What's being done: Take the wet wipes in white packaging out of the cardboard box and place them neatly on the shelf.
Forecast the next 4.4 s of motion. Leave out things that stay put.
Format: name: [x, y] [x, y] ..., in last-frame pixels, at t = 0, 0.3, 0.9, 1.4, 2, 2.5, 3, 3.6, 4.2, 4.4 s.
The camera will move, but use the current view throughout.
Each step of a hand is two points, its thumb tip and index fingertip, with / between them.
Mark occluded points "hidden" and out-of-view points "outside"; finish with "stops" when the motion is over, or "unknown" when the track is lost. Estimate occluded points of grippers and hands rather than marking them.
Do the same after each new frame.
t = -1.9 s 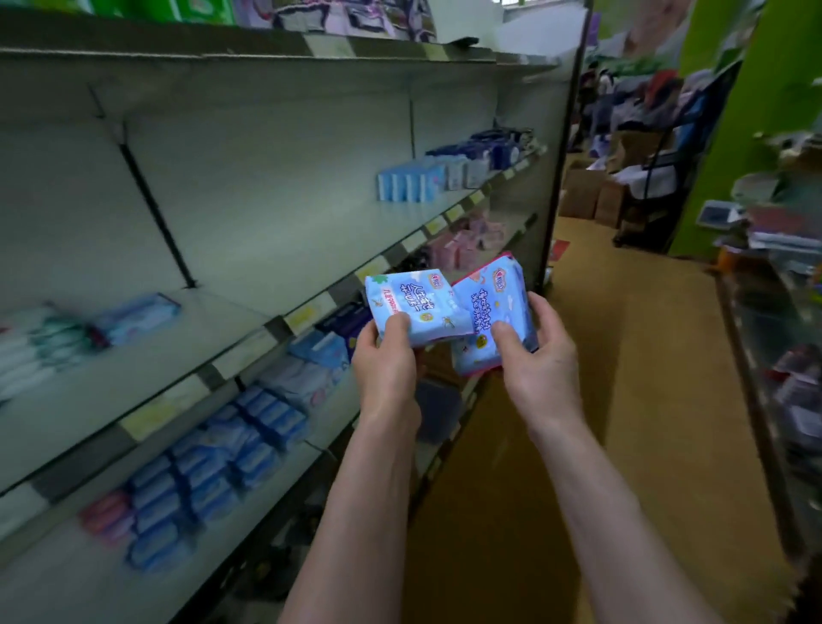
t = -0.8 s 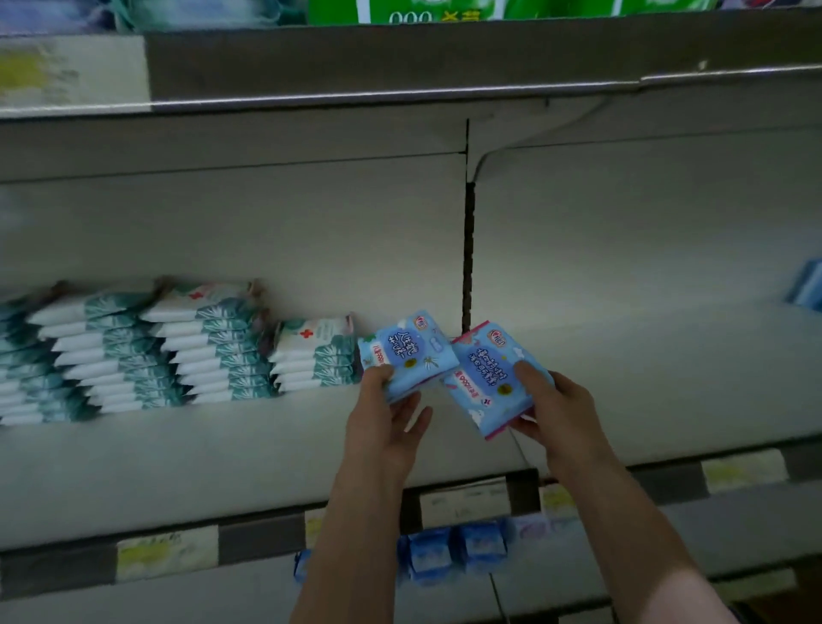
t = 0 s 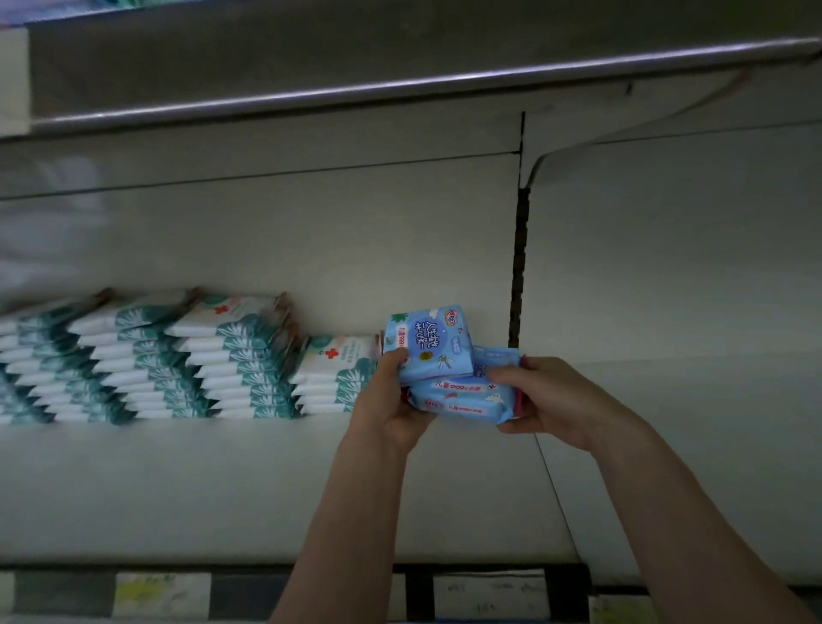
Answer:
light blue wet wipes pack: [469, 390] [443, 362] [437, 377] [439, 389] stops
light blue wet wipes pack: [428, 342] [388, 311] [400, 323] [454, 337] [446, 349] stops
left hand: [419, 349]/[437, 346] [374, 315]/[384, 325] [384, 323]/[389, 334] [438, 342]/[445, 352] [415, 349]/[413, 350] [431, 388]/[432, 337] [431, 378]/[432, 342] [429, 372]/[425, 338] [412, 377]/[424, 342] [410, 373]/[420, 346]
right hand: [484, 374]/[478, 379] [458, 354]/[463, 359] [453, 367]/[467, 371] [465, 354]/[457, 347] [469, 348]/[483, 322] [449, 381]/[453, 338] [467, 382]/[455, 333] [464, 368]/[461, 338] [463, 376]/[457, 339] [460, 367]/[455, 340]

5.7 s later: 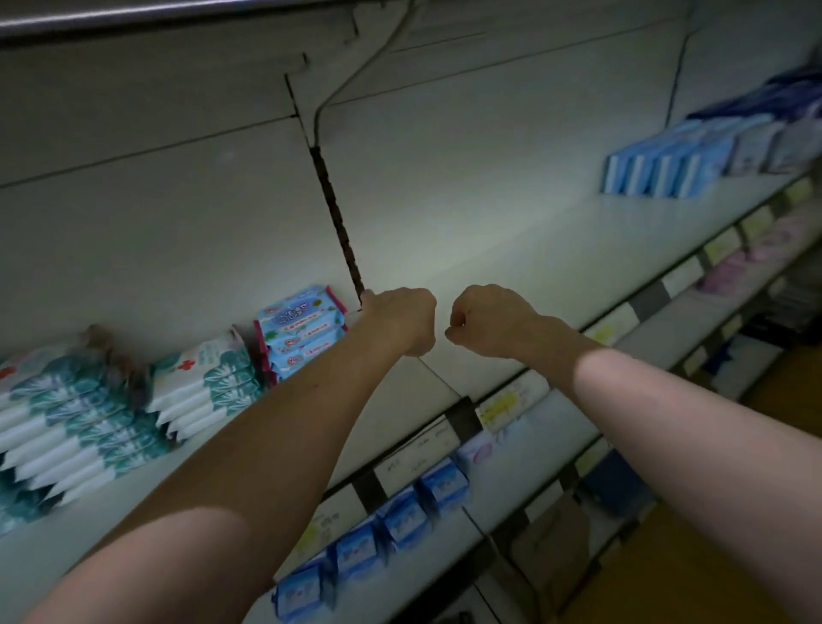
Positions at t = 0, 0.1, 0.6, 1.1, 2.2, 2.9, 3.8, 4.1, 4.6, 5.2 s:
left hand: [416, 330]/[422, 309] [430, 341]/[438, 319] [619, 437]/[629, 422] outside unknown
right hand: [448, 327]/[454, 321] [462, 342]/[472, 342] [690, 474]/[704, 474] unknown

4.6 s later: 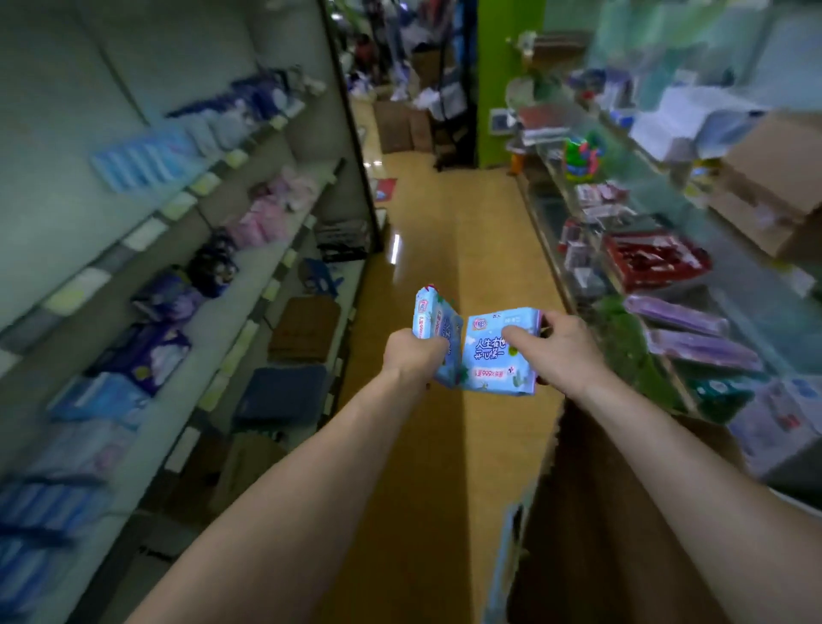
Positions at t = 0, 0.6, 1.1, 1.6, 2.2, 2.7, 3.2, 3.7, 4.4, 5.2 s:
light blue wet wipes pack: [500, 350] [118, 322] outside outside outside outside outside stops
light blue wet wipes pack: [437, 332] [11, 331] outside outside outside outside outside outside outside outside
left hand: [443, 343]/[431, 340] [38, 345]/[23, 342] outside outside outside outside outside outside outside outside
right hand: [504, 330]/[512, 341] [113, 290]/[134, 306] outside outside outside outside outside outside outside outside

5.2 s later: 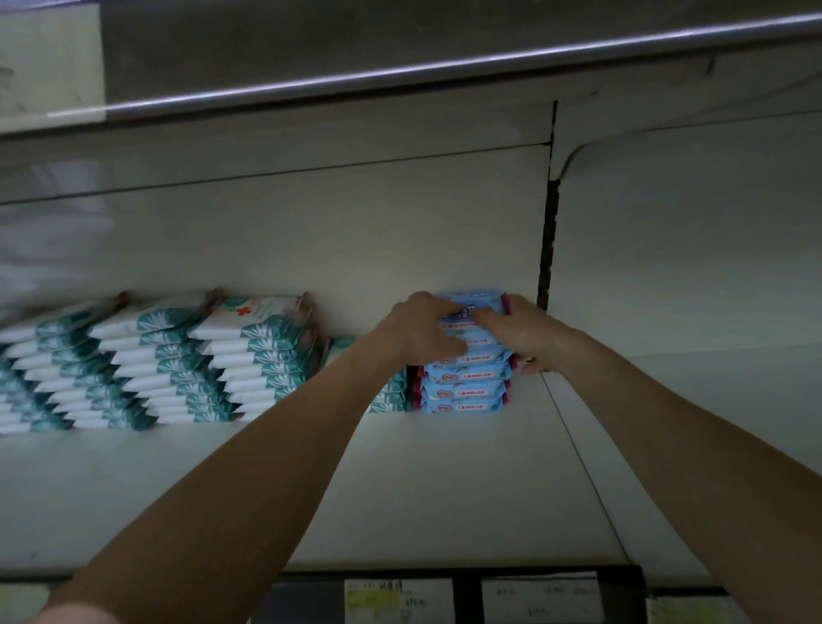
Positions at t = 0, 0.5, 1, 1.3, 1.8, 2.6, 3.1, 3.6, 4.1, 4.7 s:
light blue wet wipes pack: [471, 320] [478, 319] [450, 332] stops
left hand: [471, 346]/[459, 309] [457, 322]/[458, 295] [537, 404]/[537, 381] [653, 613]/[658, 570] unknown
right hand: [471, 310]/[478, 324] [495, 304]/[487, 305] [575, 453]/[567, 435] outside unknown

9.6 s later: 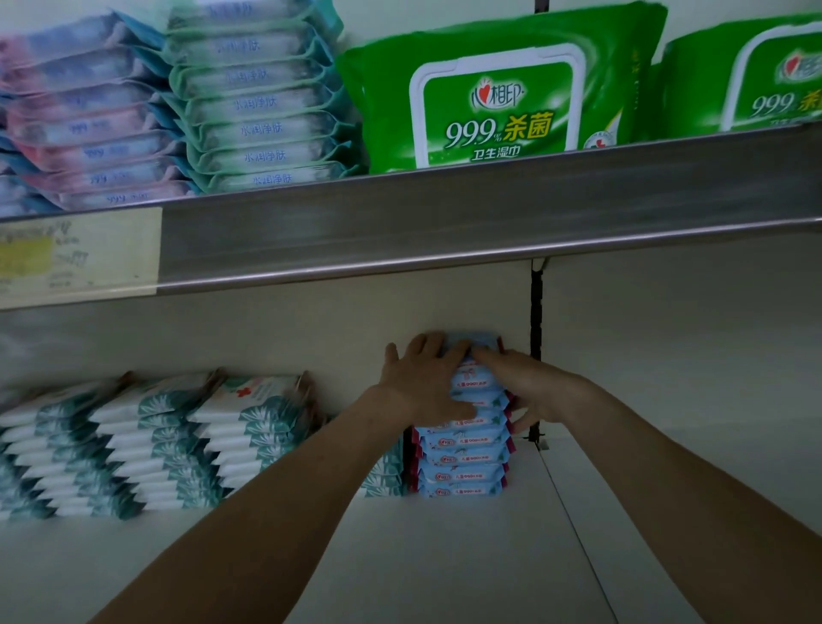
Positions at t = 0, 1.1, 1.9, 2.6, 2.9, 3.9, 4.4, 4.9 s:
light blue wet wipes pack: [473, 364] [480, 365] [464, 364] [440, 366] [435, 368] stops
left hand: [477, 409]/[468, 336] [480, 413]/[478, 334] [462, 417]/[462, 337] [433, 411]/[429, 339] [423, 421]/[415, 342] [341, 460]/[348, 420] [388, 425]/[384, 334] [433, 404]/[419, 339]
right hand: [467, 346]/[468, 379] [508, 386]/[482, 421] [470, 385]/[449, 408] [450, 409]/[440, 338] [453, 414]/[441, 341] [364, 495]/[345, 478] [425, 415]/[414, 419] [468, 438]/[457, 377]

